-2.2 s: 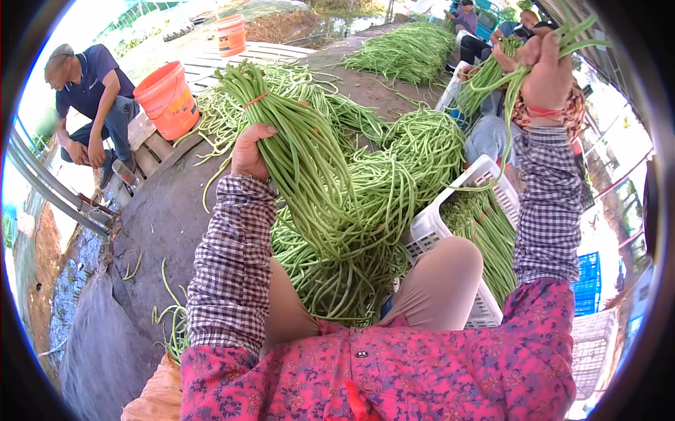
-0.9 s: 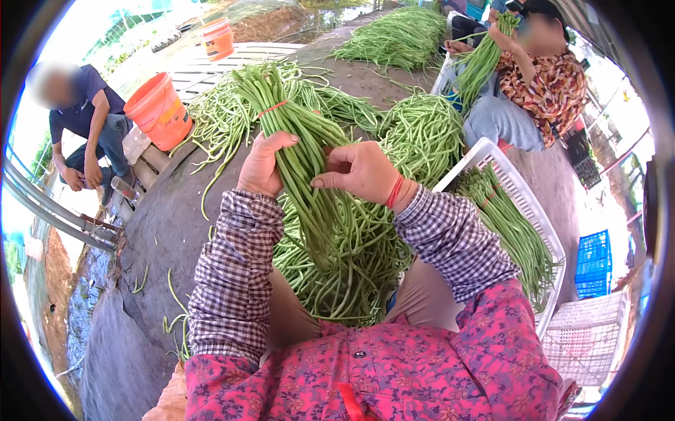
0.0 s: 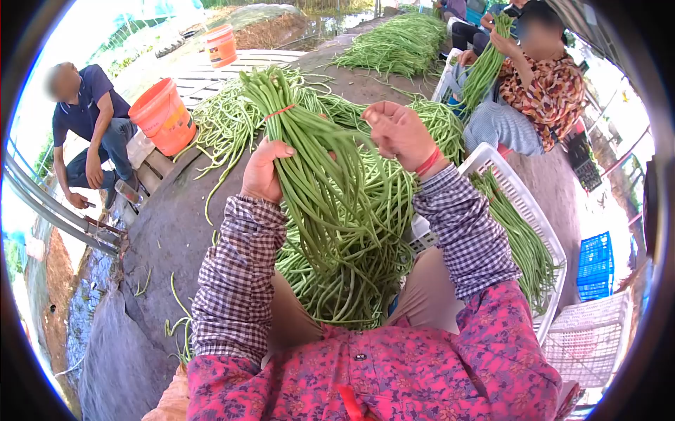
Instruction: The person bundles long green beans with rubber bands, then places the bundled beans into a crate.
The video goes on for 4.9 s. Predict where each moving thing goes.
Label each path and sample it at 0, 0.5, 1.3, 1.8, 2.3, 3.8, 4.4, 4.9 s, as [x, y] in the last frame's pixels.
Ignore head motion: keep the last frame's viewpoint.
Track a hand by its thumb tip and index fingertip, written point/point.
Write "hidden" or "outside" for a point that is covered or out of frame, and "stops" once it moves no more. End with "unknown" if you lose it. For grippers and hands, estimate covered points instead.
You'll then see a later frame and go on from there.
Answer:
bundle of long green beans with red rubber band: [313, 166] [332, 163] [341, 157] [336, 158] [330, 160] [302, 180] [311, 185] [304, 186]
left hand: [287, 147]/[310, 125] [318, 139]/[313, 114] [326, 147]/[327, 132] [311, 156]/[321, 135] [315, 144]/[320, 132] [288, 132]/[306, 118] [293, 154]/[314, 119] [293, 142]/[300, 120]
right hand: [365, 121]/[360, 118] [341, 148]/[325, 143] [367, 130]/[356, 133] [376, 130]/[362, 131] [355, 147]/[349, 127] [362, 138]/[351, 157] [372, 131]/[363, 144] [372, 150]/[366, 137]

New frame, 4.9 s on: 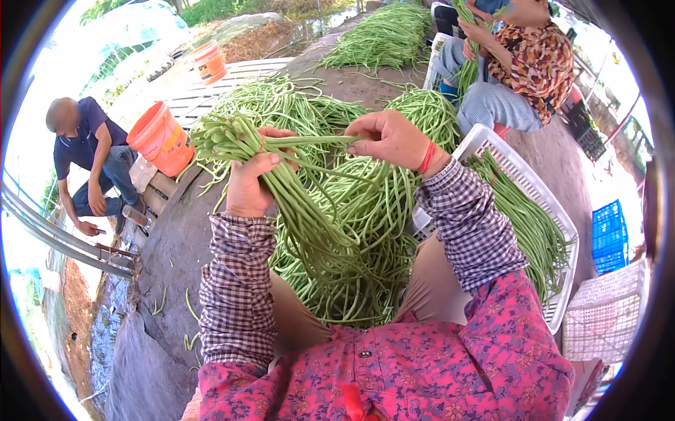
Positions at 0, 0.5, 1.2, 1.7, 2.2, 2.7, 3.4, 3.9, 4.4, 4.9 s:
bundle of long green beans with red rubber band: [290, 195] [275, 196] [278, 201] [292, 198] [289, 193] [281, 190] [309, 179] [312, 180] [289, 177] [280, 172]
left hand: [271, 154]/[278, 131] [249, 151]/[261, 135] [250, 154]/[264, 138] [276, 154]/[290, 142] [270, 157]/[288, 136] [244, 145]/[267, 126] [276, 160]/[283, 139] [271, 170]/[286, 138] [242, 139]/[252, 124] [230, 142]/[243, 126]
right hand: [352, 150]/[346, 137] [406, 106]/[414, 132] [394, 131]/[392, 138] [319, 152]/[310, 167] [364, 146]/[374, 164] [320, 145]/[316, 156] [334, 172]/[320, 165] [343, 157]/[332, 145] [366, 145]/[359, 157] [365, 160]/[367, 154]

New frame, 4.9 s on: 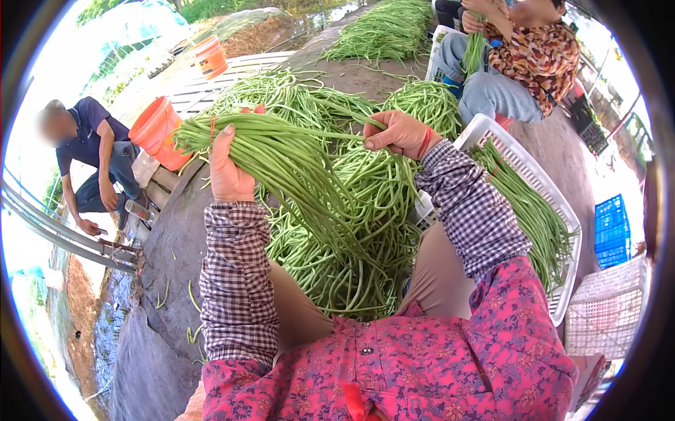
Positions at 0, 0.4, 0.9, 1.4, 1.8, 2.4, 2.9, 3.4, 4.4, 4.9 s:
bundle of long green beans with red rubber band: [280, 156] [273, 161] [263, 165] [302, 162] [317, 207] [333, 217] [337, 212] [336, 202] [341, 203] [330, 212]
single long green bean: [353, 137] [359, 145] [379, 87] hidden hidden hidden hidden hidden hidden hidden
left hand: [230, 126]/[244, 111] [216, 129]/[230, 114] [237, 128]/[236, 115] [300, 123]/[295, 100] [293, 153]/[321, 118] [361, 171]/[351, 143] [356, 179]/[334, 149] [350, 179]/[331, 150] [347, 187]/[334, 151] [337, 162]/[329, 133]
right hand: [365, 143]/[367, 139] [365, 152]/[373, 155] [391, 98]/[394, 80] [299, 201]/[293, 172] [335, 237]/[308, 219] [328, 143]/[326, 133] [339, 162]/[346, 149] [348, 155]/[355, 146] [362, 182]/[367, 179] [384, 302]/[379, 297]

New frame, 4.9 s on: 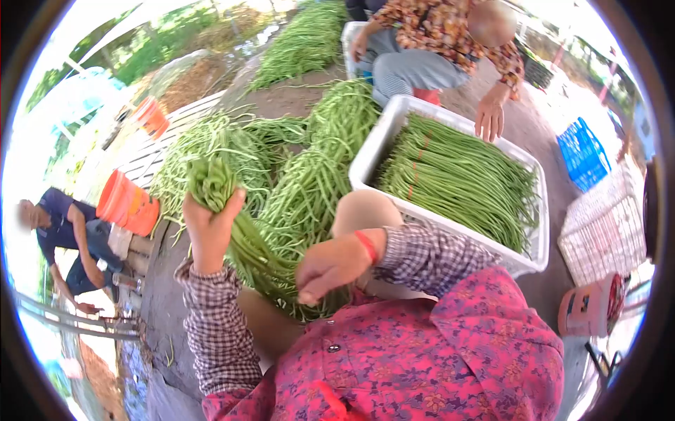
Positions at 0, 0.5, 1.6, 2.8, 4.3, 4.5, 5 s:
bundle of long green beans with red rubber band: [245, 240] [179, 185] [242, 214] [239, 239] [246, 226] [248, 232] [251, 242]
left hand: [237, 198]/[225, 177] [85, 118]/[157, 58] [239, 194]/[226, 172] [206, 215]/[210, 186] [245, 201]/[243, 142] [246, 210]/[243, 153] [241, 220]/[252, 173]
right hand: [305, 302]/[308, 299] [192, 201]/[185, 172] [249, 240]/[267, 203] [254, 225]/[258, 210] [234, 157]/[216, 120] [240, 162]/[223, 122] [246, 161]/[239, 129]

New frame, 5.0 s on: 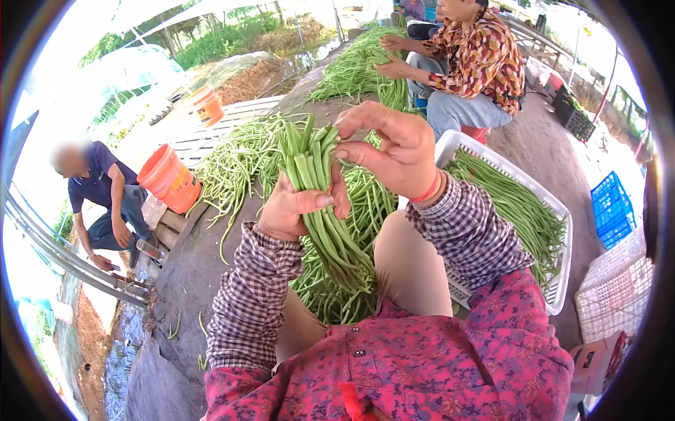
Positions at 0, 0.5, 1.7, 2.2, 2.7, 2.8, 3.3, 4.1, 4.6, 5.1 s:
bundle of long green beans with red rubber band: [325, 221] [319, 214] [312, 139] [369, 118] [377, 126] [379, 131] [384, 136] [392, 132] [375, 148] [367, 169]
left hand: [324, 200]/[337, 165] [330, 185]/[333, 165] [263, 45]/[270, 20] [373, 160]/[381, 140] [377, 159]/[383, 139] [377, 174]/[387, 153] [390, 158]/[388, 126] [382, 232]/[378, 212] [399, 206]/[381, 147] [367, 232]/[362, 204]
right hand: [340, 152]/[344, 125] [357, 144]/[358, 124] [269, 114]/[259, 96] [335, 51]/[327, 43] [382, 23]/[364, 27] [394, 28]/[376, 29] [388, 55]/[380, 57] [406, 34]/[394, 31] [363, 89]/[345, 71] [370, 107]/[366, 71]

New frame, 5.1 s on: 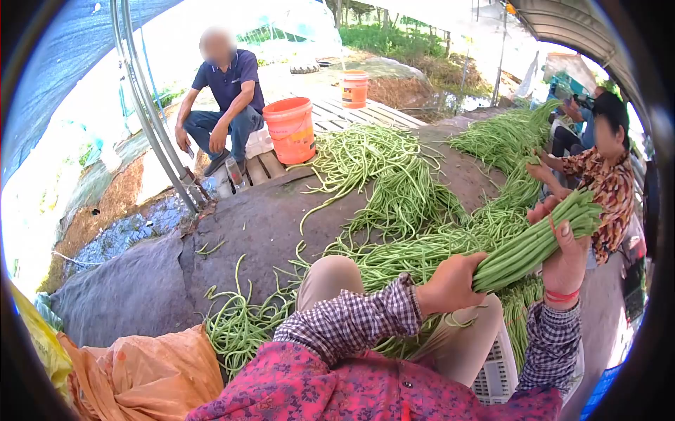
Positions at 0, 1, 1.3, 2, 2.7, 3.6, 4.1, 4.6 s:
bundle of long green beans with red rubber band: [522, 253] [508, 274] [519, 286] [506, 301] [514, 307] [517, 312] [516, 309] [492, 293]
left hand: [481, 297]/[490, 272] [473, 328]/[488, 314] [478, 301]/[492, 282] [529, 284]/[529, 280] [532, 298]/[539, 283] [533, 312]/[538, 298] [533, 301]/[534, 292] [520, 247]/[517, 247]
right hand: [564, 217]/[564, 183] [511, 274]/[496, 259] [502, 296]/[501, 280] [525, 303]/[522, 285] [535, 278]/[546, 265] [546, 271]/[540, 273] [552, 259]/[557, 252] [497, 283]/[509, 278]

